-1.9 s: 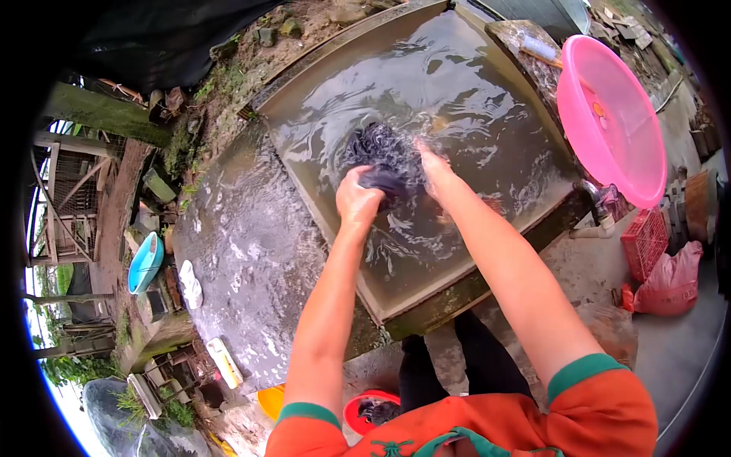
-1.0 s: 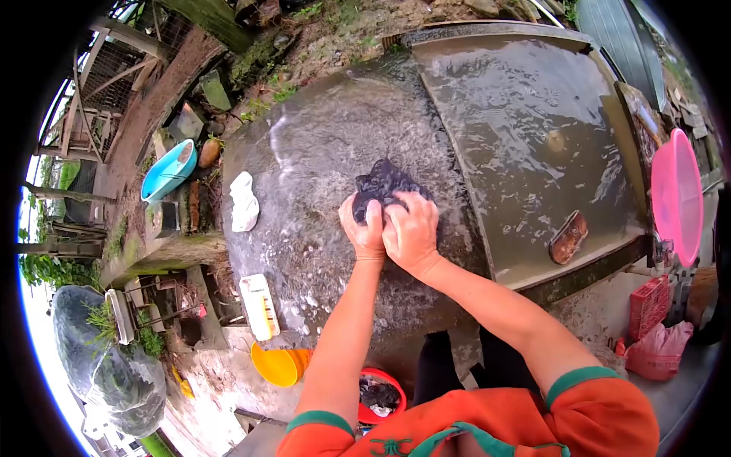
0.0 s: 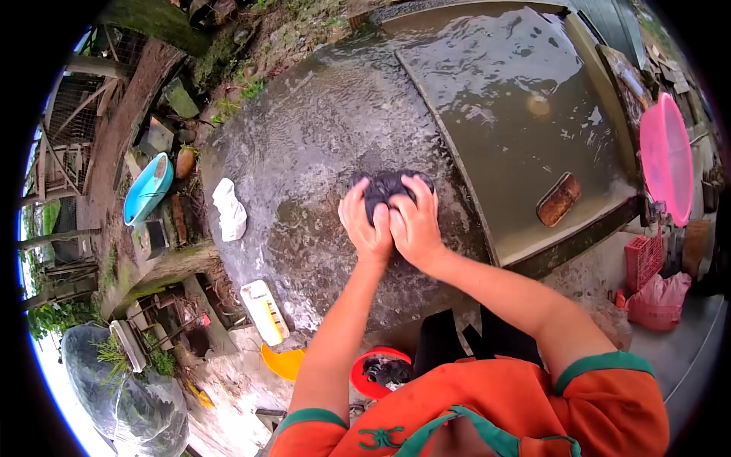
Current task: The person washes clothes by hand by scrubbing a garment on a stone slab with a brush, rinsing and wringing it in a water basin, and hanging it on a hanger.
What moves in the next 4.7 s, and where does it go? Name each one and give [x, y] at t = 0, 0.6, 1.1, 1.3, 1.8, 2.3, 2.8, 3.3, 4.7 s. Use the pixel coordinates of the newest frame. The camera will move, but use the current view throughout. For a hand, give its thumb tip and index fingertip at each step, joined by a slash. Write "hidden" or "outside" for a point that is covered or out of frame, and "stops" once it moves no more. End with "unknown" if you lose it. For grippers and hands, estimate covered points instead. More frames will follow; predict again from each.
black T-shirt with yellow logo: [388, 192] [374, 186] [521, 123] [596, 94] hidden [603, 90] [544, 95] [536, 92] [632, 160]
left hand: [381, 201]/[365, 180] [345, 160]/[348, 167] [254, 10]/[315, 3] unknown
right hand: [388, 211]/[391, 195] [356, 155]/[363, 160] [596, 102]/[583, 101] [647, 78]/[634, 73] unknown

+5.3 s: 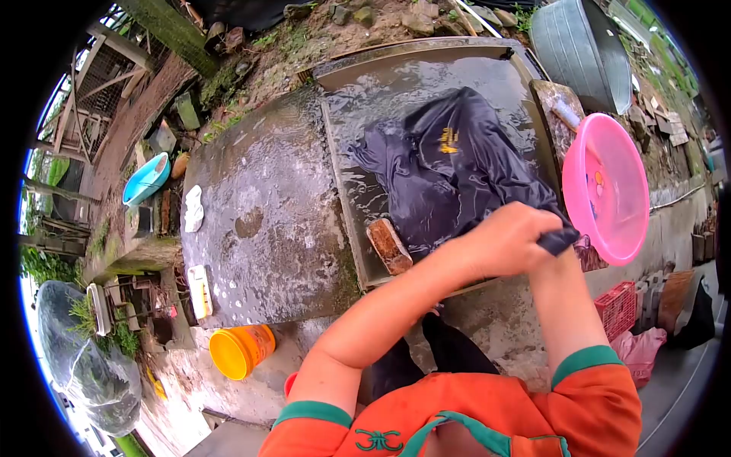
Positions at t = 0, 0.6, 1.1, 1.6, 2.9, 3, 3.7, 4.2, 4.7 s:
black T-shirt with yellow logo: [457, 171] [438, 195] [418, 201] [433, 203] [447, 180] [453, 175] [452, 158] [403, 160] [430, 158]
left hand: [551, 233]/[546, 228] [527, 205]/[518, 205] [328, 173]/[325, 167] [548, 211]/[532, 224] [506, 215]/[482, 225] [492, 200]/[466, 213] [357, 84]/[358, 90] [428, 180]/[429, 174] [408, 174]/[399, 173]
right hand: [469, 123]/[453, 127] [454, 108]/[434, 117] [480, 178]/[477, 165] [437, 199]/[429, 200] [464, 188]/[458, 188] [459, 185]/[454, 184] [471, 42]/[448, 47] [471, 155]/[474, 149] [485, 124]/[493, 114]

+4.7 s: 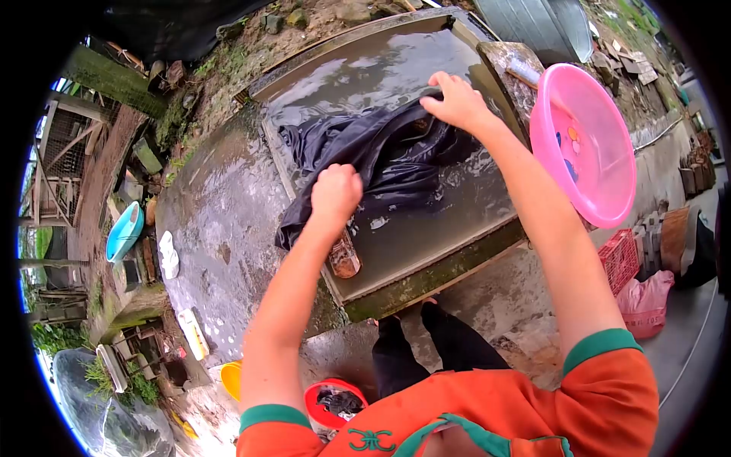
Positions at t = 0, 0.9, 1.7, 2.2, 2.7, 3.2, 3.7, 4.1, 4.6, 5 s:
black T-shirt with yellow logo: [377, 154] [376, 193] [382, 135] [394, 34] [386, 146] [395, 132] [228, 193] [245, 250] [237, 254] [233, 244]
left hand: [358, 177]/[349, 177] [368, 203]/[366, 199] unknown
right hand: [430, 103]/[438, 90] [439, 164]/[448, 154] unknown

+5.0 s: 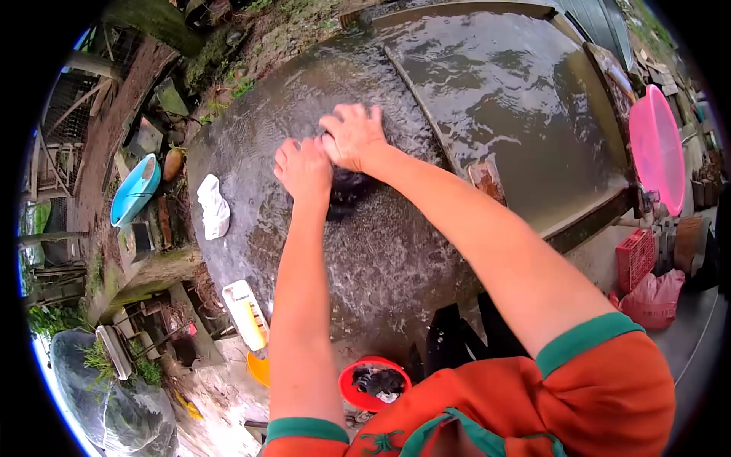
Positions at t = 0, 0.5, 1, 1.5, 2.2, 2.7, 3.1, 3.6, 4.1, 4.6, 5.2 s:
black T-shirt with yellow logo: [346, 186] [340, 185] [347, 196] [355, 194] [349, 194] [554, 120] [533, 107] [542, 137] [435, 109] [375, 150] [370, 160]
left hand: [319, 141]/[310, 145] [316, 147]/[305, 148] [321, 153]/[320, 154] [337, 175]/[333, 175] [324, 159]/[329, 166] [511, 86]/[511, 95] [551, 167]/[546, 128] [554, 115]/[552, 107] [376, 133]/[364, 107] [361, 152]/[357, 154] [343, 119]/[339, 117]
right hand: [327, 136]/[330, 127] [324, 139]/[334, 137] [333, 148]/[338, 137] [345, 168]/[349, 156] [335, 156]/[343, 159] [598, 149]/[586, 150] [550, 146]/[563, 126] [552, 116]/[525, 120] [475, 63]/[457, 66] [373, 161]/[378, 148] [354, 117]/[358, 111]

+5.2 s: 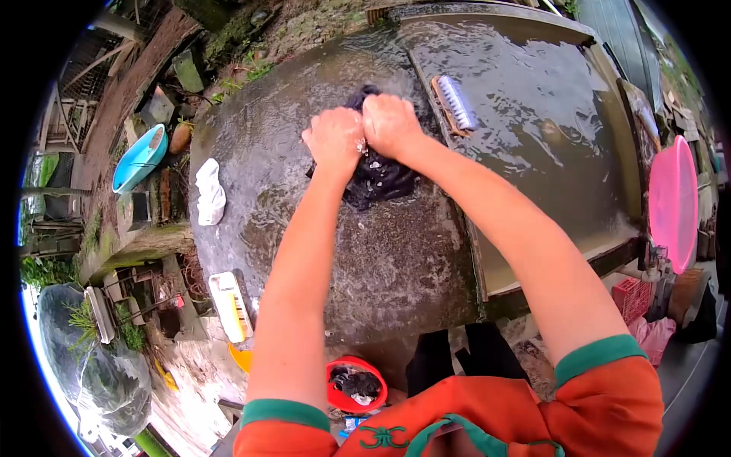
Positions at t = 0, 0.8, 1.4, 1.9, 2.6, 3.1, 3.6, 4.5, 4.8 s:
black T-shirt with yellow logo: [375, 171] [363, 172] [523, 174] [589, 186] [539, 205] [635, 100] [665, 69] [535, 135] [639, 180]
left hand: [353, 123]/[349, 120] [358, 163]/[355, 168] [490, 161]/[472, 142] [571, 167]/[561, 156] [520, 147]/[511, 141] unknown
right hand: [364, 123]/[370, 116] [366, 172]/[368, 160] [538, 138]/[512, 136] [624, 159]/[623, 152] [562, 157]/[565, 151] unknown

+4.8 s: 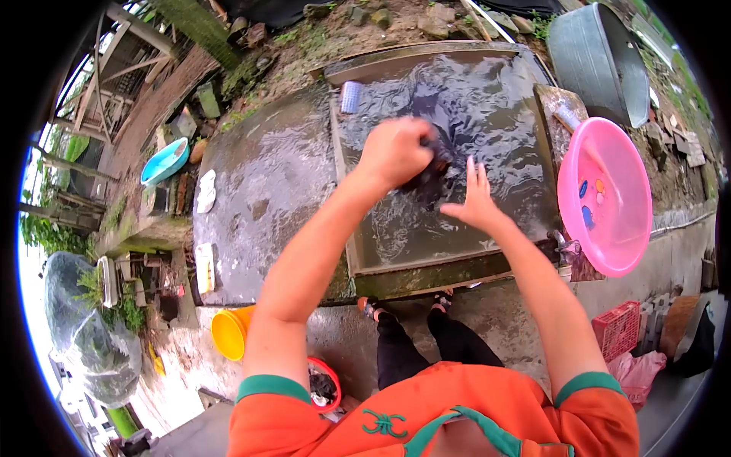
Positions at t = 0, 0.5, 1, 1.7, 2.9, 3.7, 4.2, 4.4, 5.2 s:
black T-shirt with yellow logo: [432, 154] [397, 104] [440, 180] [404, 182] [270, 235] [231, 233] [262, 226] [278, 234] [292, 234]
left hand: [422, 151]/[427, 141] [328, 130]/[303, 123] [426, 154]/[443, 154] [440, 219]/[401, 199] [283, 272]/[274, 247] [207, 262]/[209, 257] [287, 267]/[277, 264] [311, 267]/[306, 262] [329, 258]/[332, 250]
right hand: [444, 206]/[469, 156] [441, 79]/[446, 67] [479, 173]/[483, 152] [413, 157]/[408, 149] [250, 200]/[259, 214] [239, 183]/[239, 183] [254, 207]/[267, 210] [262, 226]/[278, 223] [272, 219]/[281, 211]

